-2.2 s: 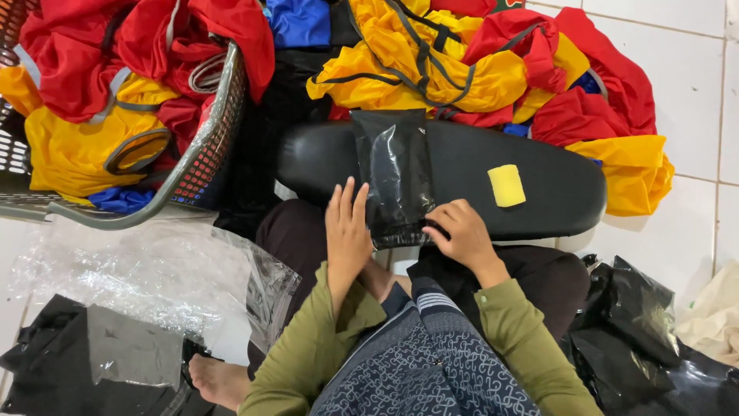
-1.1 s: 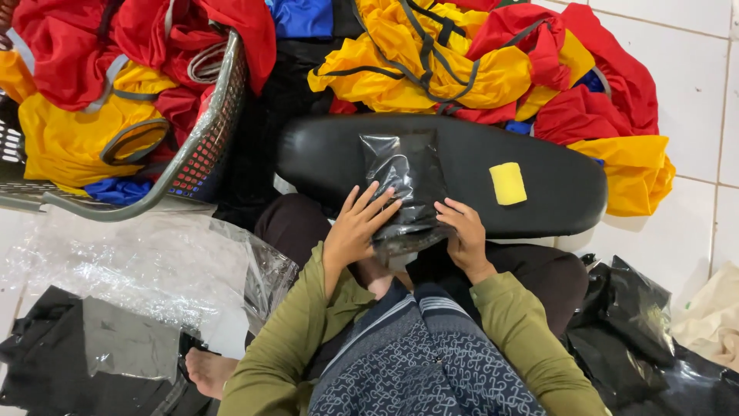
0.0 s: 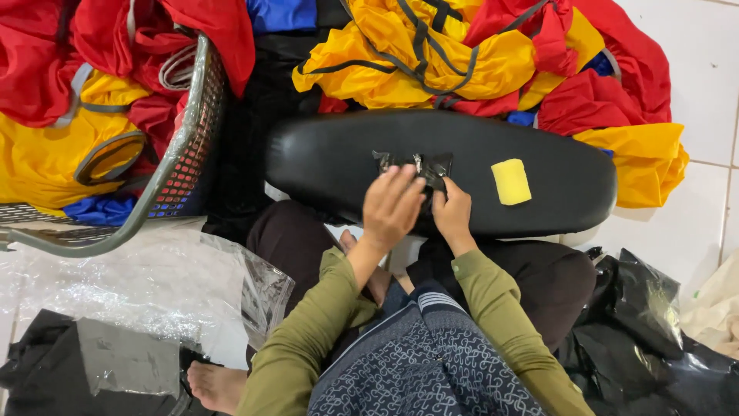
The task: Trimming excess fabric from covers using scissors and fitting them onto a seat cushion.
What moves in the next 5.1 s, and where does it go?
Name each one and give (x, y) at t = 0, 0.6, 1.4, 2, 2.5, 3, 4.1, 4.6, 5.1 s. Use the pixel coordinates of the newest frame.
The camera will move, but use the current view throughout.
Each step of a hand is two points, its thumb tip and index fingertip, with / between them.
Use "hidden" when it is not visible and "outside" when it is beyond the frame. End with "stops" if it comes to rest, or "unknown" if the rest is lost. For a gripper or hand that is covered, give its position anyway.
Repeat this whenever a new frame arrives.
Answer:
black cover in clear plastic bag: (416, 179) (419, 174) (416, 167) (455, 202) (682, 369) hidden hidden hidden hidden
yellow seat cover with gray trim: (641, 162) (641, 162) (641, 162) (641, 162) (641, 162) (641, 162) (661, 140) (488, 194) (385, 210)
left hand: (424, 197)/(425, 180) (434, 193)/(433, 157) (431, 183)/(432, 152) (442, 216)/(434, 186) (428, 212)/(421, 181) (414, 206)/(411, 184) (394, 183)/(391, 163) (393, 190)/(409, 173) (411, 212)/(415, 177)
right hand: (440, 184)/(436, 197) (439, 177)/(447, 152) (421, 174)/(435, 141) (451, 228)/(471, 191) (644, 370)/(678, 344) (590, 274)/(603, 266) (719, 161)/(707, 169) (444, 261)/(425, 236) (479, 203)/(494, 180)

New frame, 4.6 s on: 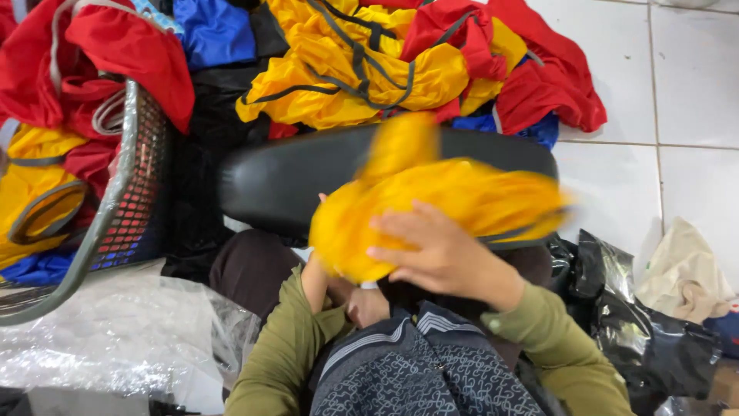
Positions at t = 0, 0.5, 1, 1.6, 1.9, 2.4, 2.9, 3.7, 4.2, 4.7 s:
yellow seat cover with gray trim: (427, 202) (334, 230) (466, 290) (452, 381) (399, 368) (435, 338) (374, 318) (379, 283) (386, 286) (382, 293)
left hand: (343, 209)/(358, 190) (360, 228)/(361, 194) (444, 300)/(472, 259) (225, 330)/(211, 345) (391, 384)/(351, 353) (330, 305)/(339, 297) (345, 272)/(369, 244) (369, 247)/(368, 208) (353, 245)/(350, 211) (348, 255)/(359, 238)
right hand: (389, 274)/(369, 252) (427, 210)/(438, 187) (450, 286)/(499, 270) (711, 397)/outside (493, 362)/(526, 370) (562, 272)/(574, 260) (564, 201)/(562, 196) (527, 231)/(532, 226) (693, 372)/(701, 377) outside

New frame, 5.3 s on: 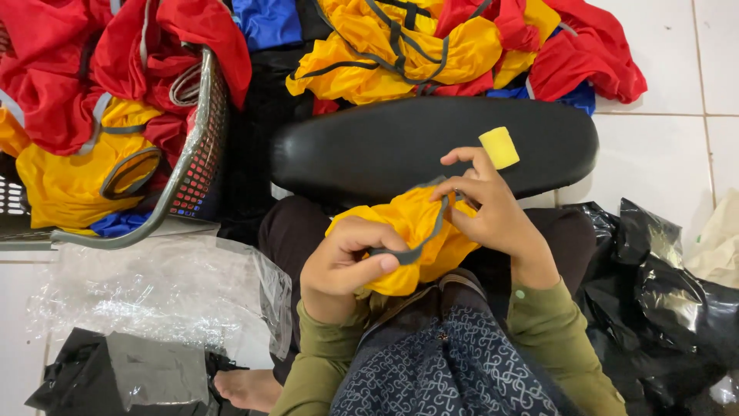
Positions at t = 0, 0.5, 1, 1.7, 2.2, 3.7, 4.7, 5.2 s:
yellow seat cover with gray trim: (406, 237) (399, 201) (419, 226) (475, 232) (492, 242) (434, 197) (430, 211) (426, 191)
black-handled scissors: hidden (513, 222) (506, 223) (564, 235) (579, 233) (550, 260) (516, 210) (522, 211)
left hand: (399, 256)/(408, 266) (347, 176)/(320, 128) (429, 229)/(423, 215) (425, 219)/(427, 174) (460, 238)/(462, 211) (457, 220)/(453, 181) (467, 218)/(450, 225) (465, 214)/(479, 177)
right hand: (447, 207)/(435, 196) (473, 231)/(476, 237) (463, 240)/(456, 219) (516, 233)/(520, 242) (530, 225)/(532, 228) (559, 282)/(556, 255) (482, 231)/(516, 199) (490, 223)/(522, 196)

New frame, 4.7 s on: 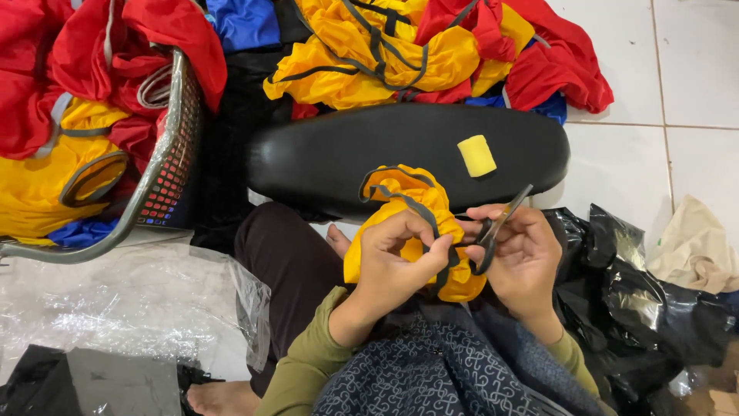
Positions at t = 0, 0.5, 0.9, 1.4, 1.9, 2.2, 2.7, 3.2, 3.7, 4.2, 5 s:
yellow seat cover with gray trim: (413, 229) (409, 208) (422, 220) (403, 208) (402, 222) (410, 215) (404, 220) (405, 216) (401, 213) (406, 215) (406, 219)
black-handled scissors: (497, 228) (502, 227) (517, 232) (474, 245) (469, 260) (481, 251) (481, 257) stops
left hand: (450, 236)/(433, 243) (448, 233)/(461, 197) (449, 226)/(440, 187) (432, 215)/(416, 177) (446, 240)/(428, 194) (443, 244)/(435, 199) stops
right hand: (464, 248)/(496, 217) (471, 239)/(501, 213) (475, 221)/(525, 219) (450, 238)/(472, 227) (448, 265)/(478, 250) (465, 259)/(482, 243) (476, 268)/(483, 253) (470, 270)/(483, 254) (474, 269)/(485, 257) (484, 270)/(483, 252) (482, 278)/(481, 258)

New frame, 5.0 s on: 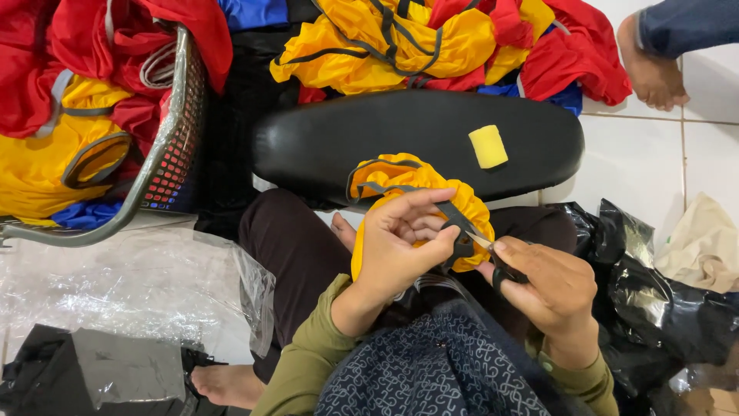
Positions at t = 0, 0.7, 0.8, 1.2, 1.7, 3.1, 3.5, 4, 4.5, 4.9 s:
yellow seat cover with gray trim: (418, 208) (411, 202) (411, 202) (408, 208) (410, 207) (419, 209) (423, 214) (435, 219) (423, 234) (437, 234)
black-handled scissors: (494, 252) (490, 246) (490, 246) (490, 249) (490, 248) (495, 244) (514, 245) (548, 238) (498, 267) (517, 247)
left hand: (456, 232)/(449, 190) (455, 228)/(449, 185) (456, 228)/(451, 185) (461, 230)/(456, 188) (466, 233)/(459, 188) (468, 233)/(464, 188) (468, 232)/(468, 200) (440, 215)/(470, 176) (453, 249)/(468, 175) (459, 269)/(466, 178)
right hand: (493, 271)/(493, 250) (487, 259)/(489, 245) (487, 259)/(490, 244) (486, 263)/(489, 245) (487, 263)/(490, 243) (500, 260)/(496, 242) (493, 247)/(523, 241) (512, 238)/(549, 191) (472, 248)/(489, 231) (479, 257)/(499, 207)

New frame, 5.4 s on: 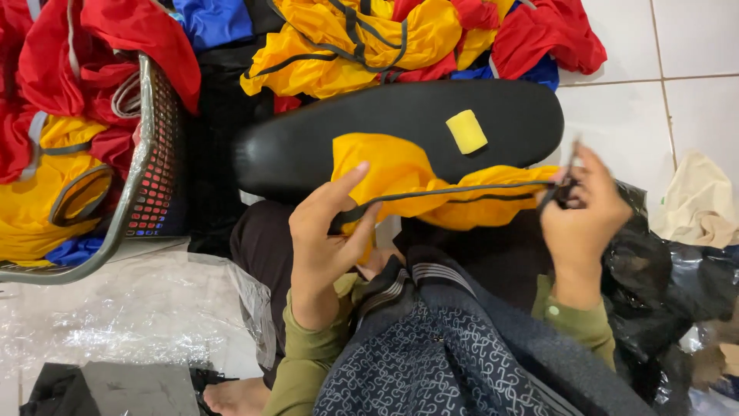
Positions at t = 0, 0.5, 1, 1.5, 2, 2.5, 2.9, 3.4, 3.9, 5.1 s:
yellow seat cover with gray trim: (421, 191) (465, 182) (475, 193) (455, 203) (468, 193) (439, 240) (468, 240) (461, 232) (463, 247) (452, 228)
black-handled scissors: (566, 181) (520, 249) (612, 190) (550, 191) (585, 209) (526, 235) (561, 213) (542, 237) (545, 233) (571, 237)
left hand: (377, 201)/(363, 171) (471, 237)/(457, 230) (348, 207)/(353, 184) (449, 234)/(452, 222) (361, 194)/(373, 196) (514, 312)/(515, 220) (503, 252)/(499, 218) (484, 243)/(493, 224) (489, 258)/(501, 254) (482, 256)/(482, 210)
right hand: (553, 191)/(578, 143) (516, 231)/(532, 216) (573, 187)/(619, 143) (514, 189)/(556, 147) (557, 218)/(581, 167) (505, 256)/(497, 206) (532, 223)/(553, 163) (500, 249)/(538, 190) (517, 239)/(534, 194) (515, 242)/(565, 200)

